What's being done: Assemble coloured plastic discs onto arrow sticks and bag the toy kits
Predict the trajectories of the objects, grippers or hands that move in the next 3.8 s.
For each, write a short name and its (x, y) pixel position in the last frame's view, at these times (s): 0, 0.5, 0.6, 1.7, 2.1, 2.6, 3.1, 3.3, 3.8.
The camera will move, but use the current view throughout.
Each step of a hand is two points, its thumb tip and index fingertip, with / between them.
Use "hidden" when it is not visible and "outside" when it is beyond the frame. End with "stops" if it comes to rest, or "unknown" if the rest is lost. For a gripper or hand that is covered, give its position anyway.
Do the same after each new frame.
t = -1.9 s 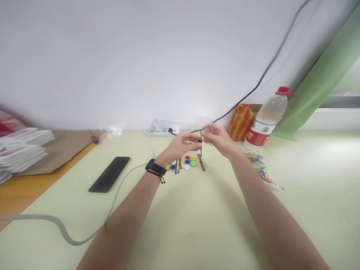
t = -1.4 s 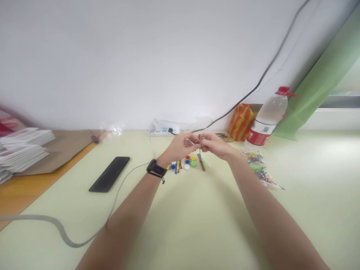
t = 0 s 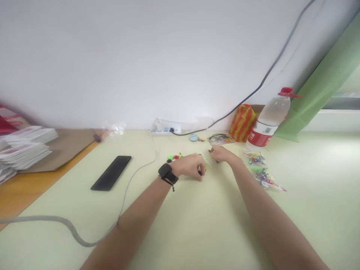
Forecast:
black arrow stick: (207, 158) (211, 162) (210, 162) (204, 164) (199, 165) (198, 166) stops
black plastic disc: (200, 172) hidden hidden (192, 169) stops
bunch of coloured arrow sticks: (204, 163) (204, 163) (204, 163) (200, 163) (198, 165) (196, 166) stops
left hand: (201, 179)/(203, 177) (197, 172)/(202, 163) (198, 169)/(201, 160) (180, 157)/(172, 156) (180, 156)/(173, 155) (181, 158)/(175, 156) (176, 169)/(178, 155) (171, 171)/(177, 154) (171, 170)/(176, 156)
right hand: (211, 155)/(211, 155) (208, 160)/(206, 157) (209, 161)/(205, 158) (203, 162)/(202, 161) (198, 163)/(198, 164) (196, 163)/(196, 163) (192, 160)/(189, 156) (191, 160)/(189, 159) (192, 170)/(191, 159)

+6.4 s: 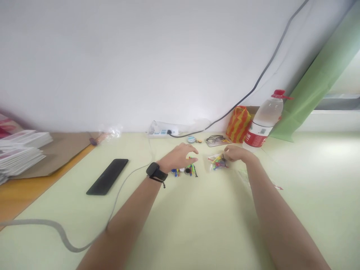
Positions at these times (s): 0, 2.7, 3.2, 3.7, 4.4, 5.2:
small clear toy kit bag: (218, 161) (229, 130) (204, 127) hidden hidden hidden
white arrow stick: hidden (201, 154) (201, 154) (201, 154) (209, 158) (213, 152)
white plastic disc: hidden (202, 154) (202, 154) (202, 154) (211, 158) (210, 146)
yellow arrow stick: hidden (208, 157) (208, 157) (208, 157) (212, 157) (217, 157)
yellow plastic disc: hidden (208, 157) (208, 157) (208, 157) (212, 157) (217, 157)
right hand: (225, 158)/(224, 155) (240, 125)/(242, 121) (216, 126)/(214, 125) (202, 148)/(197, 145) (213, 162)/(213, 160) (215, 153)/(215, 152)

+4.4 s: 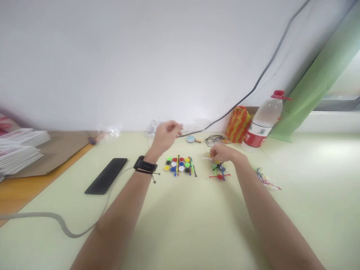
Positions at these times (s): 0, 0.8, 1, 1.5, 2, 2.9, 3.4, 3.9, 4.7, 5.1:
white arrow stick: (208, 158) (212, 152) (209, 145) (206, 151) hidden hidden (208, 158) stops
white plastic disc: (210, 158) (209, 146) (209, 143) (205, 147) hidden hidden (198, 157) stops
yellow arrow stick: (212, 157) (216, 157) (214, 151) (207, 157) (208, 174) (207, 174) (204, 143) (205, 145) (207, 173) (205, 179)
yellow plastic disc: (212, 157) (216, 157) (214, 151) (207, 156) (208, 174) (207, 174) (204, 141) (204, 143) (203, 158) (203, 159)
left hand: (181, 125)/(180, 131) (201, 144)/(200, 145) (203, 147)/(205, 144) (205, 150)/(207, 148) (204, 160)/(203, 160) (199, 158)/(202, 154) (202, 141)/(204, 141) (204, 148)/(205, 146) (204, 160)/(205, 159) (209, 178)/(205, 176)
right hand: (212, 161)/(212, 160) (214, 153)/(214, 152) (212, 148)/(212, 148) (204, 149)/(204, 148) (206, 159)/(208, 160) (213, 176)/(207, 174) (205, 148)/(206, 146) (205, 147)/(204, 145) (215, 168)/(216, 165) (220, 156)/(219, 155)

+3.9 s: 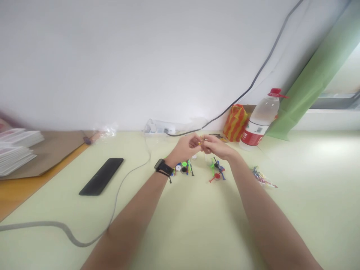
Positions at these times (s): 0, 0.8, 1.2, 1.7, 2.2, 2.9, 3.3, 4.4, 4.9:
yellow arrow stick: (201, 144) (204, 172) (202, 178) (211, 169) (211, 168) stops
yellow plastic disc: (200, 143) (201, 157) stops
green arrow stick: (213, 165) (213, 165) (213, 165) hidden hidden (197, 143) (197, 138) (210, 160) (211, 161)
green plastic disc: (213, 166) (213, 166) (213, 166) hidden hidden (197, 143) (196, 140) (195, 164) (194, 163)
black arrow stick: (217, 165) (217, 165) (217, 165) (217, 165) (217, 165) (217, 165) (217, 165) (217, 162) (222, 154)
black plastic disc: (216, 165) (216, 165) (216, 165) (216, 165) (216, 165) (216, 165) (216, 165) (218, 161) (222, 153)
left hand: (201, 147)/(202, 145) (201, 160)/(202, 158) (206, 177)/(202, 175) (207, 179)/(211, 176) (209, 179)/(213, 173) (204, 145)/(206, 138) (199, 141)/(200, 139) (197, 171)/(196, 166) (199, 165)/(197, 157)
right hand: (202, 146)/(201, 144) (212, 167)/(213, 164) (217, 155)/(216, 154) (212, 152)/(207, 151) (207, 157)/(207, 157) (200, 138)/(197, 139) (196, 140)/(197, 139) (222, 166)/(216, 163) (221, 157)/(218, 155)

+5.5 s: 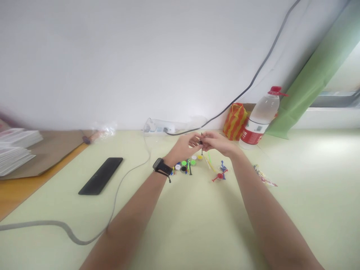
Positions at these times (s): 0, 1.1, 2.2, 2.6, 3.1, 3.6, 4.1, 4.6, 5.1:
black arrow stick: (202, 145) (204, 148) (213, 161) stops
black plastic disc: (201, 143) (201, 146) (200, 161) stops
blue arrow stick: (223, 170) (223, 170) (227, 159) (206, 140) (200, 140) (205, 138) hidden hidden hidden
blue plastic disc: (224, 169) (224, 169) (227, 156) (206, 138) (199, 138) (198, 145) (196, 169) (195, 168) (194, 166)
red arrow stick: (219, 176) (219, 176) (219, 176) (219, 176) (219, 176) (219, 176) (219, 176) (220, 174) (211, 158)
red plastic disc: (220, 176) (220, 176) (220, 176) (220, 176) (220, 176) (220, 176) (220, 176) (220, 175) (211, 159)
left hand: (204, 146)/(205, 141) (206, 153)/(203, 152) (196, 164)/(198, 155) (209, 152)/(207, 143) (201, 142)/(202, 140) (200, 149)/(201, 148) (197, 175)/(199, 171) (198, 166)/(200, 158) (196, 162)/(197, 158)
right hand: (201, 142)/(202, 142) (202, 148)/(204, 148) (225, 159)/(225, 156) (202, 144)/(204, 138) (201, 141)/(198, 136) (205, 142)/(203, 144) (218, 170)/(215, 165) (223, 182)/(220, 171) (212, 164)/(211, 162)

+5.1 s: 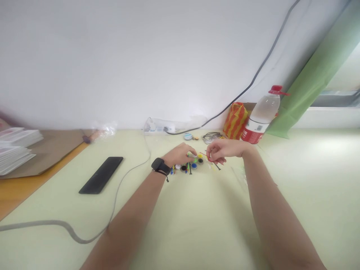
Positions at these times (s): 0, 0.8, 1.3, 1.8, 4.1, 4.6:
clear bag of coloured toy parts: (262, 176) (262, 176) (262, 176) (262, 176) hidden (240, 158)
black arrow stick: (217, 165) (217, 165) (217, 165) (215, 163) (205, 171) (205, 171)
red arrow stick: (210, 157) (204, 145) (212, 160) (212, 161) (202, 168) (202, 168)
red plastic disc: (211, 158) (203, 148) (203, 169) (202, 169) (198, 169) (198, 169)
left hand: (195, 161)/(197, 158) (207, 156)/(204, 156) (203, 172)/(206, 169) (205, 167)/(206, 161) (186, 142)/(187, 141) (187, 143)/(188, 142)
right hand: (212, 163)/(211, 162) (204, 148)/(205, 147) (208, 153)/(210, 151) (206, 161)/(211, 157) unknown

